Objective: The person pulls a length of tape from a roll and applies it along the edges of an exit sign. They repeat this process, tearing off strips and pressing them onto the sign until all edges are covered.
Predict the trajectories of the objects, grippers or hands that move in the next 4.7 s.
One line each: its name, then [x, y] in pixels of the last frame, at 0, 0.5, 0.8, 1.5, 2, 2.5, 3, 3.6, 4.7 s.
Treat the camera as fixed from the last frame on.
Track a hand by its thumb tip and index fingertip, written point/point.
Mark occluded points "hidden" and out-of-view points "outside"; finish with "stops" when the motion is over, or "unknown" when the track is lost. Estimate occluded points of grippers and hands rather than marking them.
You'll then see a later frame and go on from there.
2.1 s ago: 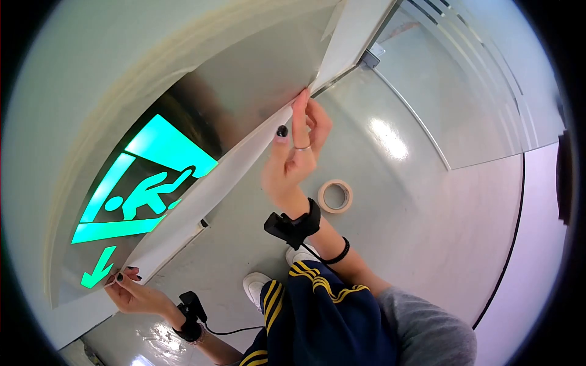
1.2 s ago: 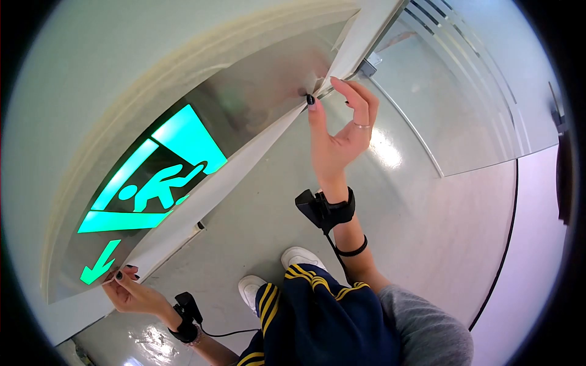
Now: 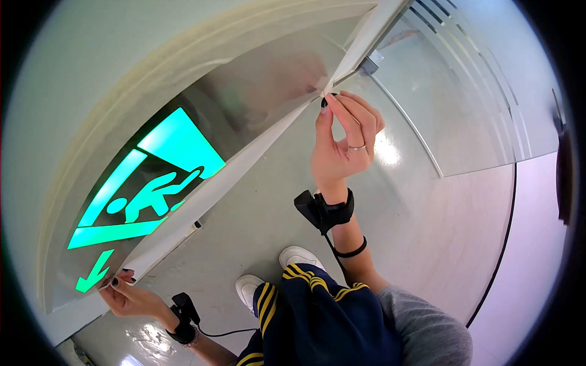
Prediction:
roll of masking tape: [326, 203] [326, 203] [326, 203] [326, 203] [326, 203] [326, 203] [326, 203] [260, 258] [208, 274]
left hand: [107, 274]/[106, 265] [102, 280]/[113, 277] [105, 281]/[110, 273] [106, 275]/[120, 275] [128, 252]/[137, 240] [133, 256]/[146, 237] [102, 341]/[92, 332] [231, 268]/[220, 256] [195, 283]/[191, 255]
right hand: [324, 103]/[329, 95] [323, 116]/[320, 101] [291, 133]/[328, 73] [250, 153]/[308, 88] [203, 256]/[190, 250] [174, 222]/[166, 217] [372, 139]/[366, 123] [269, 246]/[265, 243] [245, 276]/[223, 256]

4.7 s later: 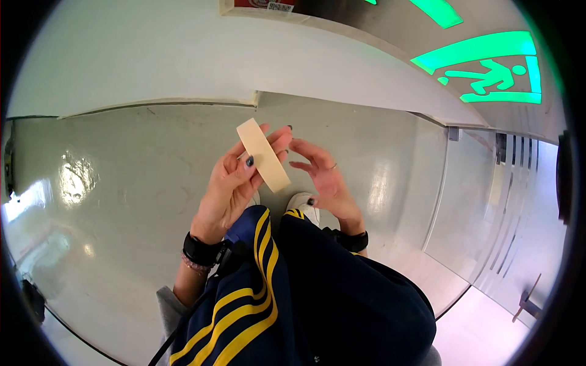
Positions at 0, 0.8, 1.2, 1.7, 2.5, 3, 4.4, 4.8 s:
roll of masking tape: [264, 156] [284, 169] [285, 163] [300, 169] [302, 170] [290, 172] [312, 166] [319, 159]
left hand: [259, 154]/[265, 121] [298, 202]/[310, 178] [298, 199]/[301, 174] [312, 197]/[316, 175] [309, 202]/[308, 206] [305, 205]/[303, 195] [283, 164]/[280, 156] [280, 165]/[283, 169]
right hand: [316, 191]/[305, 153] [317, 197]/[316, 135] [295, 190]/[311, 138] [315, 174]/[315, 158] [314, 184]/[320, 144] [306, 172]/[305, 148] [316, 196]/[323, 184] [320, 185]/[327, 170]

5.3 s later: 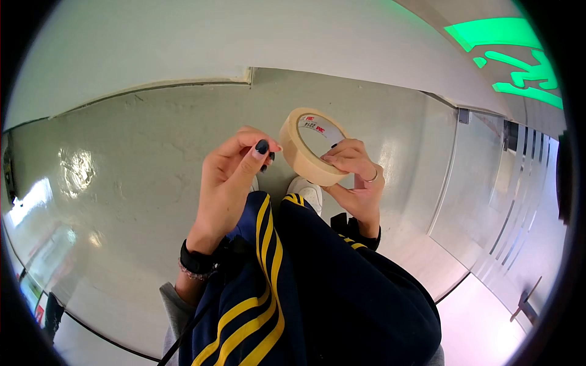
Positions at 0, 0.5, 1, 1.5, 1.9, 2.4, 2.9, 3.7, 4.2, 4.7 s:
roll of masking tape: [314, 146] [311, 147] [305, 149] [305, 167] [314, 174] [318, 199] [300, 169] [424, 215] [150, 233] [154, 153]
short strip of masking tape: hidden hidden hidden hidden [277, 167] [284, 187] [277, 187] outside hidden hidden
left hand: [262, 144]/[275, 147] [227, 141]/[227, 168] [266, 154]/[266, 142] [265, 156]/[264, 154] [271, 160]/[270, 164] [279, 174]/[273, 181] [252, 195]/[248, 196] unknown
right hand: [316, 176]/[326, 160] [313, 176]/[322, 166] [309, 180]/[313, 169] [309, 191]/[318, 166] [318, 194]/[325, 164] [353, 235]/[342, 197] [303, 192]/[299, 162] [433, 280]/[438, 257] [191, 310]/[177, 284] [142, 179]/[152, 192]

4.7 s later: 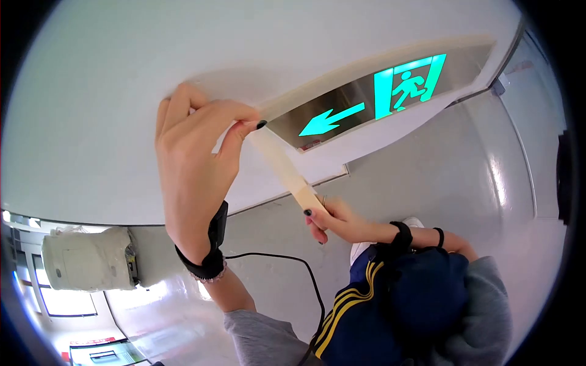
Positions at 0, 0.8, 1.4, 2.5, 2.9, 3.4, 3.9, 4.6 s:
roll of masking tape: [311, 205] [323, 186] [320, 179] [343, 208] [351, 214] [428, 187] [423, 194] [416, 204]
short strip of masking tape: [277, 159] [279, 145] [278, 141] [293, 212] [311, 221] [302, 237] [332, 188] [309, 172]
left hand: [242, 118]/[246, 115] [240, 113]/[242, 105] [244, 113]/[245, 106] [250, 207]/[247, 202] [278, 227]/[283, 224] [269, 232]/[262, 231] [305, 214]/[300, 193] [284, 192]/[281, 187]
right hand: [309, 213]/[312, 223] [318, 165]/[322, 192] [314, 160]/[321, 185] [348, 209]/[347, 227] [356, 203]/[359, 223] [420, 199]/[425, 198] [365, 195]/[357, 141] [360, 134]/[354, 118]

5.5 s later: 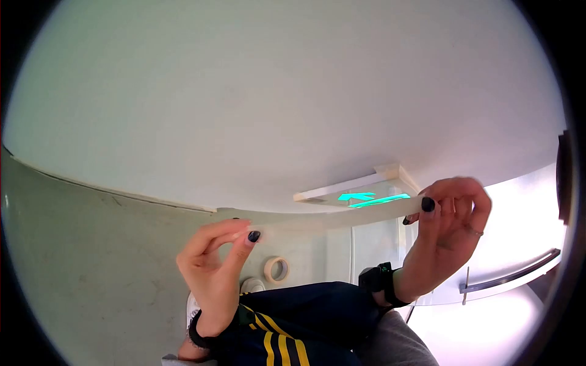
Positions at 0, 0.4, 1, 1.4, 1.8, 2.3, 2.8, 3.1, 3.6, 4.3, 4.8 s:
short strip of masking tape: [335, 220] [335, 195] [341, 206] [337, 188] [350, 186] [335, 184] [343, 190] stops
left hand: [251, 233]/[243, 224] [261, 211]/[254, 204] [272, 216]/[276, 208] [275, 205]/[275, 200] [277, 206]/[277, 206] [273, 203]/[272, 202] [278, 204]/[280, 200] stops
right hand: [426, 200]/[456, 181] [408, 180]/[460, 165] [416, 194]/[432, 189] [419, 175]/[433, 171] [425, 171]/[468, 180] [404, 170]/[439, 172] [425, 176]/[460, 179] [424, 177]/[462, 180] [422, 173]/[465, 182] [421, 171]/[460, 176] [418, 167]/[458, 175]

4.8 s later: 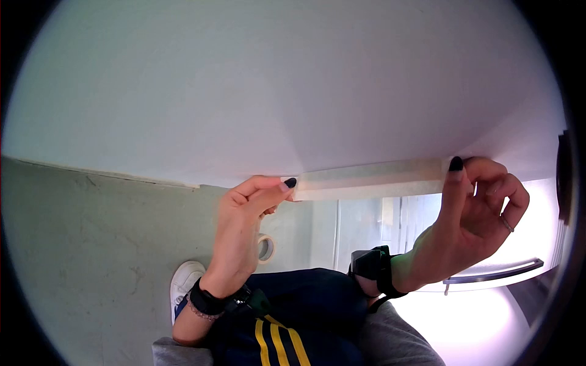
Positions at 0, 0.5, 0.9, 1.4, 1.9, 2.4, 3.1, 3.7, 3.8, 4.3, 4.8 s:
short strip of masking tape: [372, 180] [379, 180] [392, 190] [395, 187] [408, 176] [458, 189] [446, 200] [404, 196] [391, 196] [356, 177] [356, 177]
left hand: [282, 188]/[286, 185] [298, 193]/[297, 185] [326, 213]/[330, 208] [284, 221]/[303, 188] [295, 226]/[311, 184] [409, 214]/[433, 201] [438, 220]/[468, 205] [410, 177]/[434, 177] [401, 179]/[427, 176] [417, 178]/[405, 171] [421, 175]/[416, 175]
right hand: [454, 164]/[491, 180] [457, 162]/[491, 178] [457, 170]/[498, 161] [461, 173]/[500, 165] [453, 164]/[489, 164] [453, 189]/[476, 193] [417, 226]/[439, 227] [386, 217]/[396, 216] [381, 218]/[392, 217] [375, 223]/[386, 221] [367, 219]/[378, 217]

